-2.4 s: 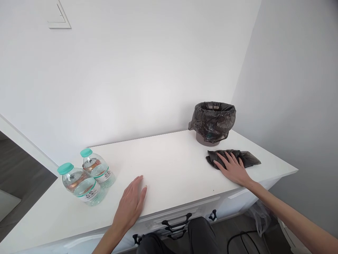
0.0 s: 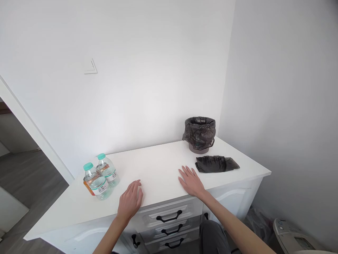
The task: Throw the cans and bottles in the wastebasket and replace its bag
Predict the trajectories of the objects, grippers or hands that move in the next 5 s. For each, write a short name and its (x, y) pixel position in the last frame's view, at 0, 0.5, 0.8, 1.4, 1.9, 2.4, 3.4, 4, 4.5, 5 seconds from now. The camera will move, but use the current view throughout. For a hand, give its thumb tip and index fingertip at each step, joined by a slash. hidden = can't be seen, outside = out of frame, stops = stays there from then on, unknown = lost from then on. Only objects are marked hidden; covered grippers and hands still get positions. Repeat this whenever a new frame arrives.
brown plastic wastebasket: (200, 138) (200, 138) (198, 139) (181, 146) (166, 160) (166, 160) (166, 160) (162, 164) (160, 169) (157, 165)
translucent black bin liner: (200, 131) (200, 131) (196, 132) (179, 139) (164, 155) (164, 155) (164, 155) (163, 154) (160, 166) (159, 164)
clear bottle with teal cap: (108, 171) (108, 171) (108, 171) (108, 171) (108, 171) (108, 171) (158, 141) (154, 152) (151, 161) (151, 161)
left hand: (140, 189)/(142, 187) (139, 191)/(142, 187) (138, 192)/(141, 187) (137, 192)/(140, 188) (126, 198)/(134, 195) (99, 155)/(101, 151) (157, 131)/(159, 130) (156, 155)/(154, 156) (152, 181)/(139, 158) (95, 170)/(94, 160)
right hand: (180, 178)/(179, 170) (186, 142)/(185, 134) (194, 133)/(195, 126) (180, 141)/(178, 135) (171, 156)/(164, 144) (188, 168)/(191, 173) (187, 169)/(188, 175) (187, 139)/(186, 144) (178, 147)/(171, 145) (186, 165)/(184, 171)

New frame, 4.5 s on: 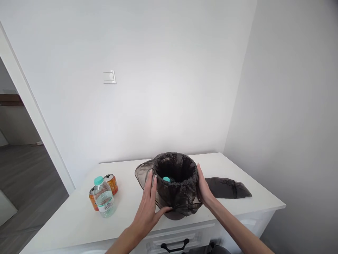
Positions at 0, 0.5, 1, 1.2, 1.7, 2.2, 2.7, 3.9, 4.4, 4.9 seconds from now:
translucent black bin liner: (174, 186) (174, 184) (174, 184) (174, 184) (174, 184) (174, 184) (174, 184) (174, 184) (170, 189) (160, 188)
clear bottle with teal cap: (104, 197) (104, 197) (122, 150) (177, 168) (173, 185) hidden hidden hidden hidden hidden
orange soda can: (111, 184) (111, 184) (111, 184) (111, 184) (111, 184) (123, 172) (177, 170) stops
left hand: (168, 204)/(159, 179) (110, 185)/(109, 174) (129, 150)/(126, 136) (179, 162)/(181, 157) (121, 168)/(114, 164) (123, 172)/(120, 164) (157, 163)/(150, 148) (164, 168)/(167, 160) (166, 194)/(167, 191) (139, 177)/(140, 173)
right hand: (197, 168)/(186, 164) (200, 187)/(196, 193) (199, 188)/(197, 194) (199, 187)/(197, 193) (200, 191)/(200, 196) (200, 194)/(201, 198) (200, 191)/(200, 196) (199, 188)/(198, 194) (196, 164)/(193, 171) (181, 151)/(184, 149)

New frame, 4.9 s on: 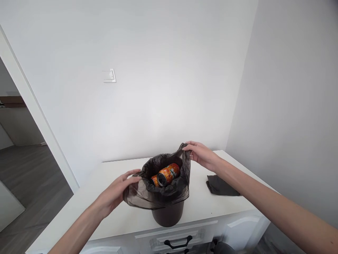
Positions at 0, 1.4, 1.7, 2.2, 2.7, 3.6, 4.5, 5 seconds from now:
translucent black bin liner: (163, 186) (163, 158) (162, 155) (165, 138) (206, 128) (226, 185) (163, 224) (175, 218)
left hand: (141, 175)/(142, 171) (138, 139)/(133, 136) (139, 128)/(134, 124) (134, 103)/(128, 101) unknown
right hand: (183, 149)/(186, 147) (185, 132)/(191, 133) (180, 124)/(186, 125) (197, 96)/(203, 94) (271, 75)/(273, 79) (246, 123)/(245, 132) (154, 190)/(153, 199) (161, 174)/(163, 186)

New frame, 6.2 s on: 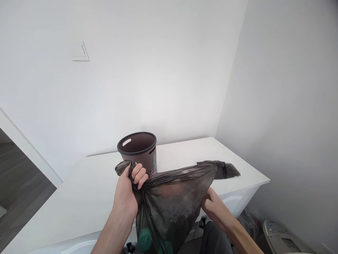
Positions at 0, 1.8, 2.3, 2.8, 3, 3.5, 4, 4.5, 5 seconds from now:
translucent black bin liner: (172, 205) (144, 214) (149, 216) (162, 215) (165, 213) (175, 211) (174, 208) (173, 208) (168, 211)
left hand: (139, 164)/(130, 176) (124, 204)/(135, 187) (140, 220)/(120, 184) (153, 208)/(158, 202) (159, 204)/(164, 214) (166, 196)/(173, 203) (171, 180)/(176, 184) (159, 176)/(167, 180) (154, 184)/(161, 194)
right hand: (204, 198)/(189, 176) (117, 229)/(117, 201) (142, 179)/(128, 197) (156, 183)/(153, 210) (161, 185)/(167, 212) (183, 196)/(181, 195) (188, 183)/(181, 186) (188, 192)/(188, 184) (185, 211)/(183, 193)

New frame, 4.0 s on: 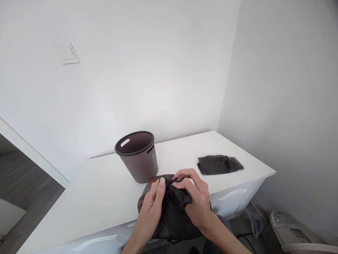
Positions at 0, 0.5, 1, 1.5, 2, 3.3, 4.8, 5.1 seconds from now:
translucent black bin liner: (172, 209) (172, 208) (167, 211) (196, 219) (206, 139) (203, 145) stops
left hand: (166, 182)/(172, 184) (153, 179)/(163, 181) (148, 187)/(157, 196) (118, 196)/(124, 191) (128, 192)/(129, 196) (129, 195)/(130, 199) (130, 197)/(130, 203) (130, 197)/(130, 204)
right hand: (183, 184)/(175, 188) (184, 192)/(184, 184) (183, 211)/(180, 193) (195, 191)/(204, 201) (206, 132)/(208, 136) (177, 181)/(176, 172) (182, 181)/(178, 174) (182, 181)/(177, 175)

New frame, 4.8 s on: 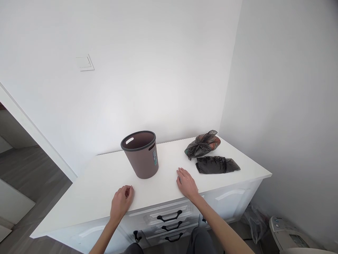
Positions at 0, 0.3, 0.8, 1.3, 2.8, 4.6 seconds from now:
brown plastic wastebasket: (141, 155) (141, 155) (141, 155) (149, 160) (142, 161) (142, 161)
spare black trash bag: (217, 165) (217, 165) (217, 165) (217, 165) (200, 177) (167, 214)
left hand: (133, 187)/(132, 193) (132, 188)/(132, 194) (130, 160)/(124, 149) (152, 156)/(148, 158) (131, 191)/(132, 194) (135, 211)/(135, 194)
right hand: (180, 177)/(176, 171) (179, 178)/(176, 172) (179, 177)/(175, 171) (181, 178)/(177, 173) (182, 195)/(183, 187) unknown

